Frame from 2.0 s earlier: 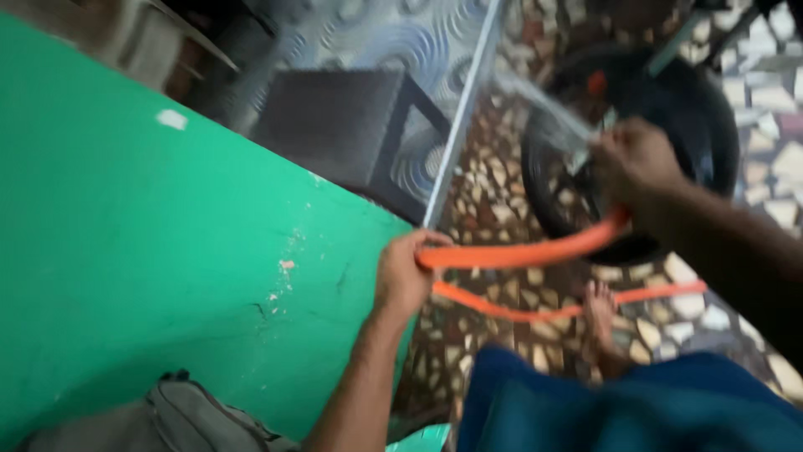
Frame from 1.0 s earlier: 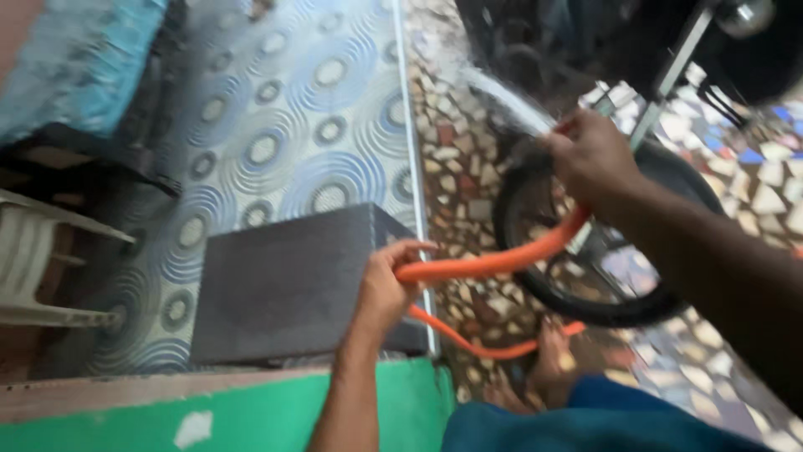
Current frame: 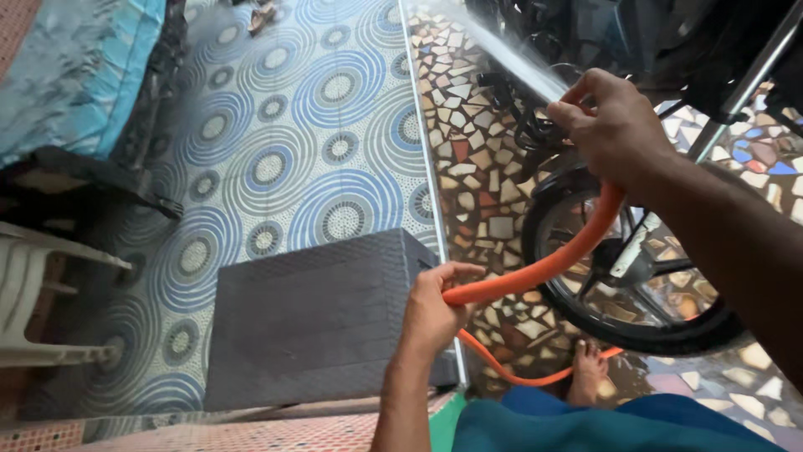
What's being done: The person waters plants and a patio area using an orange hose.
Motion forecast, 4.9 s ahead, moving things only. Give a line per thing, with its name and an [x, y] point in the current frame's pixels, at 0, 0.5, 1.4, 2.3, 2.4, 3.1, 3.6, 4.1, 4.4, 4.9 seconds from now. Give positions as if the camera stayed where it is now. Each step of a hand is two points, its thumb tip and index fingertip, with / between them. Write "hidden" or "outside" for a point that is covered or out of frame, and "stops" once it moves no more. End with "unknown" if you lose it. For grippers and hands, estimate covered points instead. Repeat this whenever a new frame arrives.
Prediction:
orange garden hose: [547, 267] [543, 254] [555, 227] [533, 233] [533, 235] [574, 161] [591, 147] [625, 228] [600, 350] outside
left hand: [484, 298]/[480, 275] [461, 275]/[475, 258] [490, 259]/[484, 233] [479, 253]/[474, 228] [472, 251]/[473, 228] [555, 213]/[534, 194] [623, 143]/[586, 187] [639, 313]/[631, 268] [509, 397]/[527, 337] outside
right hand: [557, 106]/[568, 115] [557, 91]/[567, 93] [566, 58]/[585, 61] [553, 63]/[568, 66] [553, 62]/[567, 70] outside [538, 27]/[561, 20] [575, 65]/[595, 58] [615, 180]/[627, 179] [706, 345]/[707, 365]

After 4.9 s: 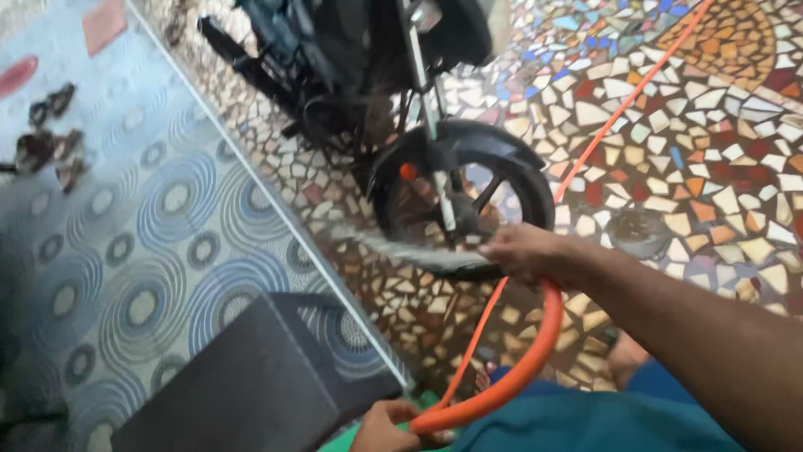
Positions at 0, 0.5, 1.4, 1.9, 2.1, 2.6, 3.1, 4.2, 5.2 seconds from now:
orange garden hose: [514, 380] outside outside outside outside outside outside outside outside
left hand: [447, 431]/[433, 413] [742, 212]/[696, 215] outside outside outside outside outside outside outside
right hand: [490, 243]/[500, 256] outside outside outside outside outside outside outside outside

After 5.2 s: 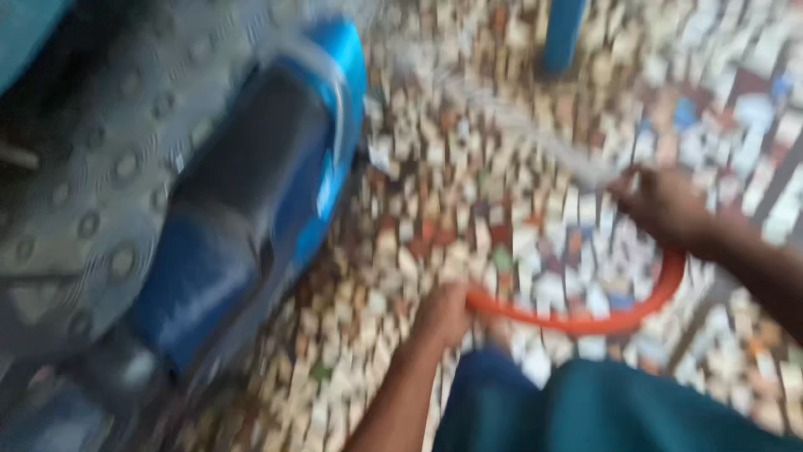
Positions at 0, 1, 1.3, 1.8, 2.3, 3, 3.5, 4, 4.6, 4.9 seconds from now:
orange garden hose: [590, 324] [560, 52] [570, 47] [551, 18] outside outside outside outside outside outside
left hand: [480, 307]/[484, 297] [465, 72]/[480, 56] [486, 79]/[499, 68] [481, 27]/[477, 26] [445, 7]/outside outside outside outside outside outside
right hand: [607, 178]/[618, 191] outside outside outside outside outside outside outside outside outside

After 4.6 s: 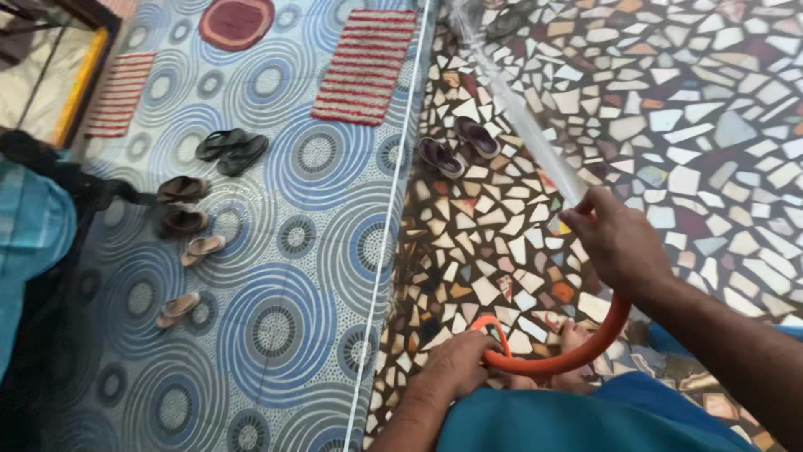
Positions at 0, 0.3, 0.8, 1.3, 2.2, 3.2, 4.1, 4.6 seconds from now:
orange garden hose: [567, 362] [596, 330] [610, 330] [637, 336] [452, 348] [414, 229] [381, 154] [382, 127]
left hand: [484, 371]/[498, 349] [499, 349]/[500, 322] [519, 347]/[522, 317] [543, 322]/[538, 318] [403, 290]/[419, 274] [366, 219]/[378, 207] [341, 161]/[349, 140] [337, 142]/[355, 116]
right hand: [560, 211]/[577, 216] [586, 190]/[604, 196] [620, 205]/[629, 215] [714, 277]/[701, 284] [569, 328]/[571, 332] [492, 141]/[499, 149] [427, 40]/[438, 54] [418, 6]/[433, 16]

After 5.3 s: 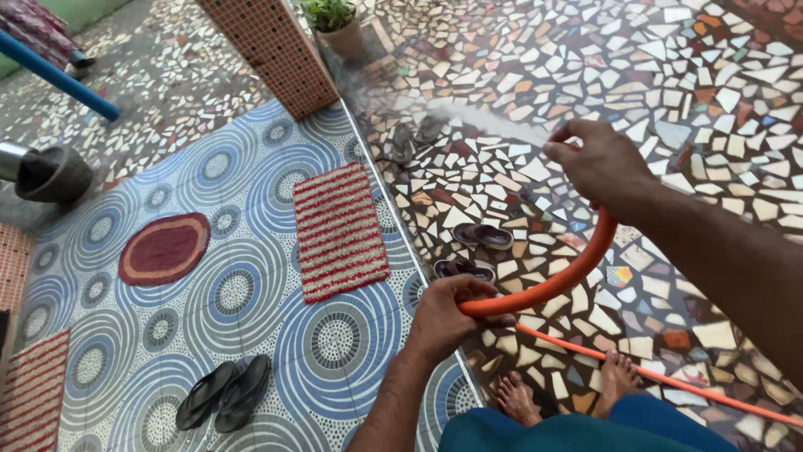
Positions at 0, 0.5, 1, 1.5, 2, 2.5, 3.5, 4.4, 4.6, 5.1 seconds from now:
orange garden hose: [560, 284] [568, 298] [575, 316] [551, 286] [540, 278] [569, 291] [651, 389] outside outside outside
left hand: [513, 323]/[493, 295] [515, 327]/[505, 303] [530, 356]/[506, 325] [517, 331]/[504, 318] [511, 324]/[500, 311] [531, 335]/[521, 324] [548, 383]/[525, 346] outside outside [670, 365]/[687, 341]
right hand: [548, 149]/[555, 151] [558, 152]/[565, 152] [534, 174]/[539, 177] [502, 142]/[507, 145] [487, 128]/[497, 135] [507, 143]/[517, 147] [714, 217]/[710, 228] outside outside outside

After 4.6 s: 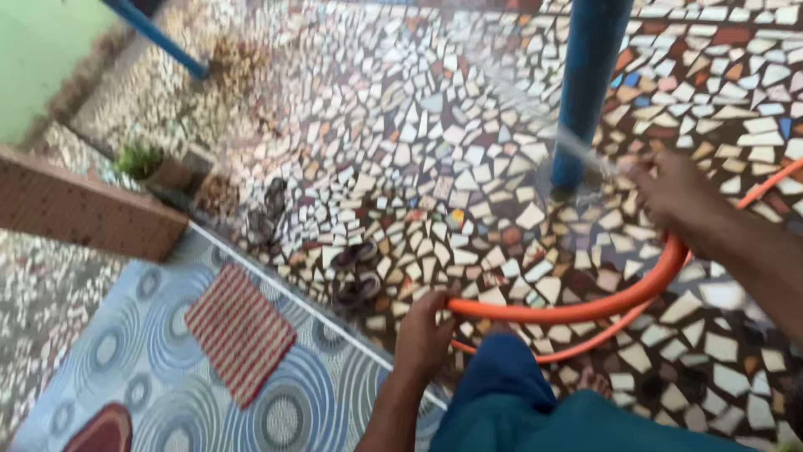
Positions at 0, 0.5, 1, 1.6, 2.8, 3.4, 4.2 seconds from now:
orange garden hose: [583, 311] [495, 261] [376, 220] [370, 181] outside outside outside
left hand: [459, 316]/[452, 298] [399, 268]/[396, 247] [309, 245]/[316, 220] [290, 226]/[288, 213] [788, 86]/[765, 72] outside outside
right hand: [626, 167]/[632, 179] [511, 129]/[519, 138] [339, 110]/[353, 114] [330, 72]/[343, 81] outside outside outside

